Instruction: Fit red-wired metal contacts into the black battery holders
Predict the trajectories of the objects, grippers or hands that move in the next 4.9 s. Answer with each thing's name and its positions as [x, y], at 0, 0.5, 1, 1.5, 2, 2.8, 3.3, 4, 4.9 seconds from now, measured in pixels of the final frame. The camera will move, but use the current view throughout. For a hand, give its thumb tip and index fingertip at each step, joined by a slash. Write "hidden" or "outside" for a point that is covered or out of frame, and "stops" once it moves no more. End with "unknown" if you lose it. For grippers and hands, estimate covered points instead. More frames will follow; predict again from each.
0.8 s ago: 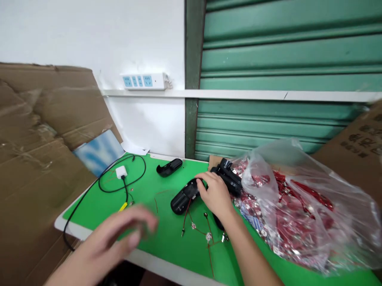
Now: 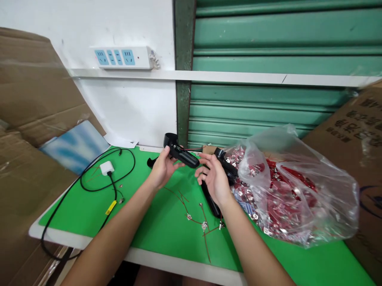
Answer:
black battery holder with red wire: [181, 153] [187, 178] [190, 178] [190, 177] [189, 175] [187, 174] [188, 174] stops
left hand: [172, 144]/[179, 146] [182, 169]/[196, 162] [196, 174]/[200, 164] [196, 163]/[196, 164] [191, 161]/[200, 159] [188, 159]/[198, 157] [189, 159]/[198, 157] [189, 160]/[197, 156] [192, 161]/[195, 158]
right hand: [209, 155]/[200, 155] [195, 167]/[194, 158] [199, 163]/[198, 160] [198, 164]/[195, 163] [193, 167]/[193, 166] [192, 171]/[189, 158] [192, 171]/[191, 157] [193, 170]/[189, 159] [197, 168]/[201, 155]

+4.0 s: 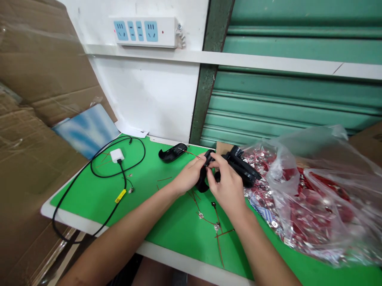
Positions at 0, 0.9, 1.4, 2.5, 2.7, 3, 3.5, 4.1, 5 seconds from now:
black battery holder with red wire: [205, 170] [208, 170] [210, 170] [209, 168] [209, 168] [207, 170] [208, 169] [197, 161] [190, 155]
left hand: [206, 155]/[214, 153] [211, 157]/[212, 154] [212, 171]/[212, 157] [209, 167]/[213, 154] [209, 167]/[213, 154] [208, 169]/[214, 154] [207, 168]/[215, 154] [197, 157]/[201, 148] [192, 152]/[190, 142]
right hand: [210, 168]/[209, 155] [216, 165]/[223, 151] [213, 170]/[218, 145] [212, 168]/[218, 143] [211, 168]/[217, 143] [210, 169]/[217, 144] [209, 170]/[216, 146] [210, 170]/[212, 149] [208, 173]/[212, 176]

